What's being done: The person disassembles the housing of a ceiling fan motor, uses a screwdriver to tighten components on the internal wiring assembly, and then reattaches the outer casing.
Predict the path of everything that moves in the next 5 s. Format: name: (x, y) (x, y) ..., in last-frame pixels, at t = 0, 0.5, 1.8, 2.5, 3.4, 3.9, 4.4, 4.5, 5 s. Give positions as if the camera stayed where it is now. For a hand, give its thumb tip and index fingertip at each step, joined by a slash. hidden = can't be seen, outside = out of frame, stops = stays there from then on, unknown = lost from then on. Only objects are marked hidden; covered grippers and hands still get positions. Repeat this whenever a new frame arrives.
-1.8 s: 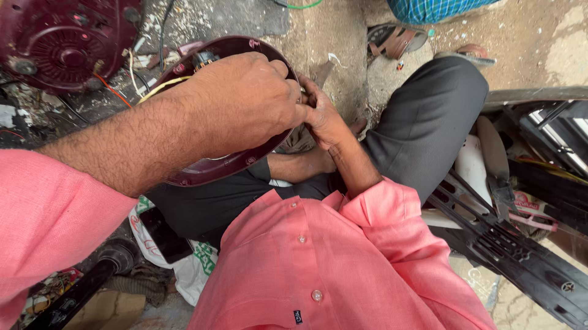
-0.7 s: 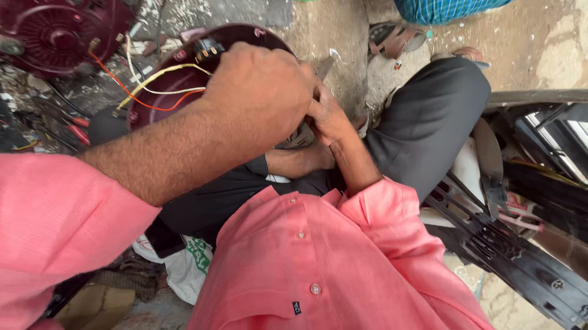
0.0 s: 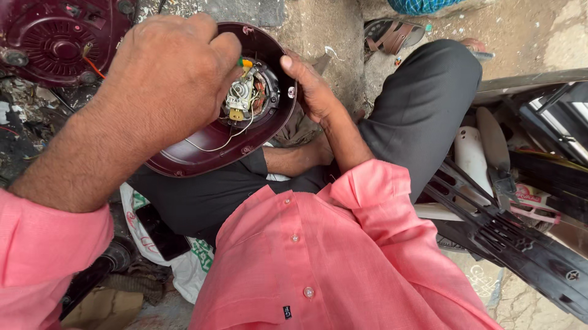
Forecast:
maroon motor housing: (230, 115) (234, 120) (220, 136) (259, 95) (185, 84) (203, 76) (199, 93) (210, 92) (214, 102)
green screwdriver handle: (241, 62) hidden hidden hidden hidden hidden hidden hidden (299, 72)
left hand: (225, 72)/(218, 62) (230, 65)/(229, 52) (259, 86)/(247, 73) (234, 81)/(234, 68) (276, 106)/(266, 84) (295, 108)/(297, 85) (300, 132)/(262, 72) (285, 143)/(274, 111) (279, 141)/(279, 134)
right hand: (287, 60)/(272, 49) (282, 67)/(262, 50) (280, 70)/(266, 52) (284, 62)/(275, 57) (286, 77)/(277, 64) (292, 90)/(282, 74) (298, 98)/(271, 53) (297, 98)/(264, 63) (290, 76)/(292, 40)

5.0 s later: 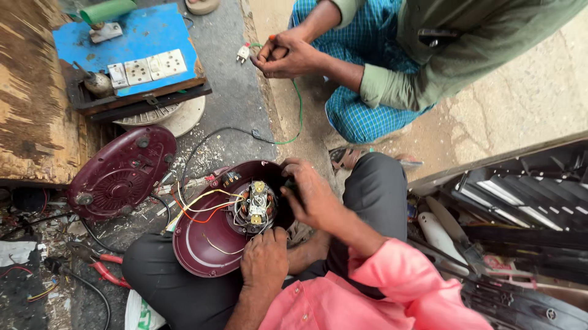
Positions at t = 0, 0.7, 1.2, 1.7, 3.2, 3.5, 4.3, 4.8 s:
maroon motor housing: (231, 216) (235, 212) (232, 211) (233, 210) (232, 198) (213, 215) (207, 226) (210, 226)
green screwdriver handle: (290, 186) (289, 181) (287, 187) (286, 188) (307, 208) (295, 238) (246, 235) (230, 244)
yellow-sleeved screwdriver shaft: hidden hidden hidden hidden (265, 191) (244, 232) (221, 241) (212, 248)
left hand: (278, 242)/(278, 237) (280, 235)/(280, 233) (282, 237)/(280, 229) (283, 235)/(281, 230) (210, 243)/(166, 231) (189, 257)/(155, 250) (192, 263)/(161, 252) (195, 262)/(165, 252)
right hand: (284, 190)/(284, 169) (292, 184)/(288, 164) (284, 192)/(282, 175) (285, 194)/(280, 174) (305, 213)/(327, 203) (295, 244)/(321, 229) (252, 240)/(249, 222) (240, 251)/(232, 248)

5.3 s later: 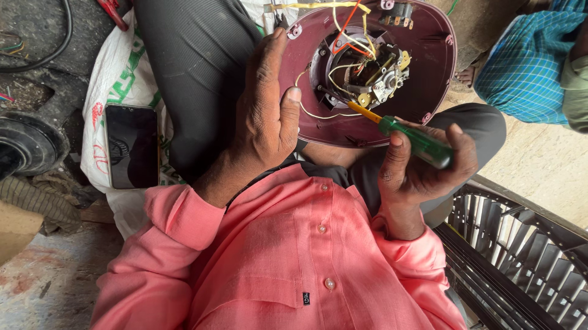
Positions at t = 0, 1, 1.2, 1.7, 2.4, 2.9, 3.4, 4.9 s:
maroon motor housing: (367, 73) (361, 72) (361, 69) (364, 67) (365, 60) (351, 74) (354, 71) (377, 71)
green screwdriver handle: (413, 141) (387, 121) (384, 106) (381, 108) (365, 102) (388, 82) (394, 72) outside
yellow-sleeved screwdriver shaft: (361, 110) (337, 106) (333, 100) (344, 103) (333, 100) (342, 87) (339, 72) outside
left hand: (294, 88)/(277, 36) (293, 89)/(273, 37) (293, 87)/(274, 32) (289, 84)/(267, 36) (291, 82)/(270, 35) (292, 83)/(271, 31) (295, 83)/(275, 29) (378, 162)/(399, 135)
right hand: (398, 135)/(461, 127) (352, 128)/(385, 107) (381, 112)/(443, 76) (370, 121)/(382, 98) (358, 118)/(373, 95) (389, 80)/(436, 52) (385, 83)/(436, 54) outside

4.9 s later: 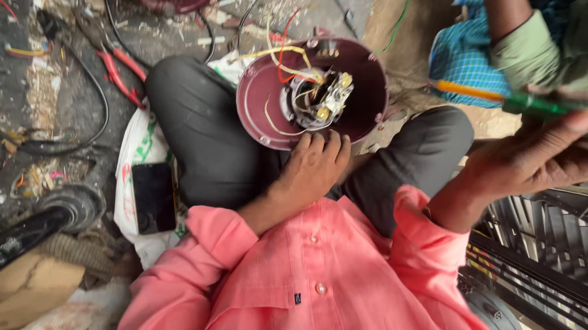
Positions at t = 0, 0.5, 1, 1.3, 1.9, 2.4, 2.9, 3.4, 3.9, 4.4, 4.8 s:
maroon motor housing: (312, 93) (309, 50) (316, 60) (341, 63) (326, 93) (330, 89) (328, 96) (329, 97) (330, 98) (328, 94) (337, 64)
green screwdriver handle: (537, 105) (344, 135) (347, 87) hidden hidden hidden hidden hidden hidden hidden hidden
yellow-sleeved screwdriver shaft: (459, 89) (304, 139) (284, 123) stops
left hand: (336, 161)/(344, 136) (352, 94)/(337, 89) (344, 58)/(326, 50) (348, 73)/(332, 65) (287, 80)/(302, 77) (284, 86)/(286, 86) (291, 94)/(286, 84) (291, 94)/(284, 84) (299, 24)/(295, 34) (310, 35)/(307, 46) (284, 22)/(287, 31)
right hand: (528, 116)/outside (356, 128)/(360, 126) (343, 99)/(333, 93) (375, 98)/(366, 86) (392, 74)/(396, 65) (384, 71)/(387, 63) (382, 91)/(380, 86) (375, 78)/(387, 80) (342, 145)/(342, 144) (325, 124)/(379, 86) (340, 91)/(387, 23)

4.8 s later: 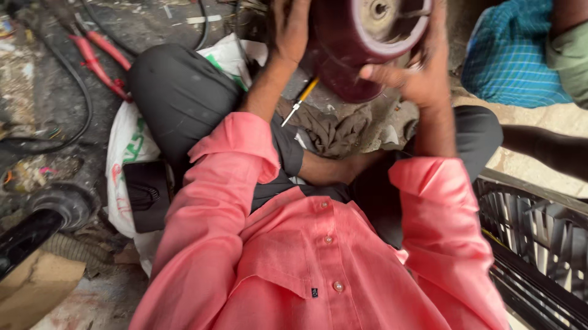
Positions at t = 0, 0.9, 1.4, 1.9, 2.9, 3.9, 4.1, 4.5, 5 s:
maroon motor housing: (363, 37) (352, 35) (386, 27) (384, 42) (378, 80) stops
green screwdriver handle: hidden hidden hidden (324, 130) (381, 151) (279, 99) (356, 84) (369, 92) (355, 88)
yellow-sleeved screwdriver shaft: (301, 98) (297, 102) (323, 93) (302, 130) (378, 115) (446, 97) (379, 100) (390, 82) (398, 83)
left hand: outside (126, 45)/(104, 26) (393, 53)/outside unknown
right hand: (367, 73)/outside (306, 113)/(298, 100) (320, 142)/(311, 125) (323, 176)/(315, 162) (496, 76)/(473, 68) (500, 87)/(495, 63) (421, 135)/(413, 104) (441, 127)/(433, 95) (452, 123)/(466, 99)

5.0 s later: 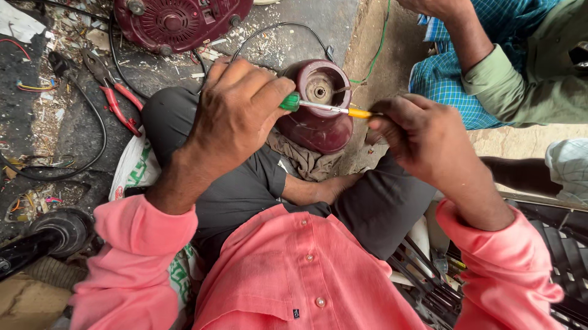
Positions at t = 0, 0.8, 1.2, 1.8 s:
green screwdriver handle: (288, 103) (382, 79) (423, 69) (416, 90)
yellow-sleeved screwdriver shaft: (345, 111) (341, 89) (339, 80) (335, 82)
red-handled pliers: (112, 94) (112, 94) (112, 94) (106, 77)
right hand: (363, 124)/(367, 105) (338, 85)/(340, 63) (416, 68)/(380, 72) (397, 79)/(373, 94)

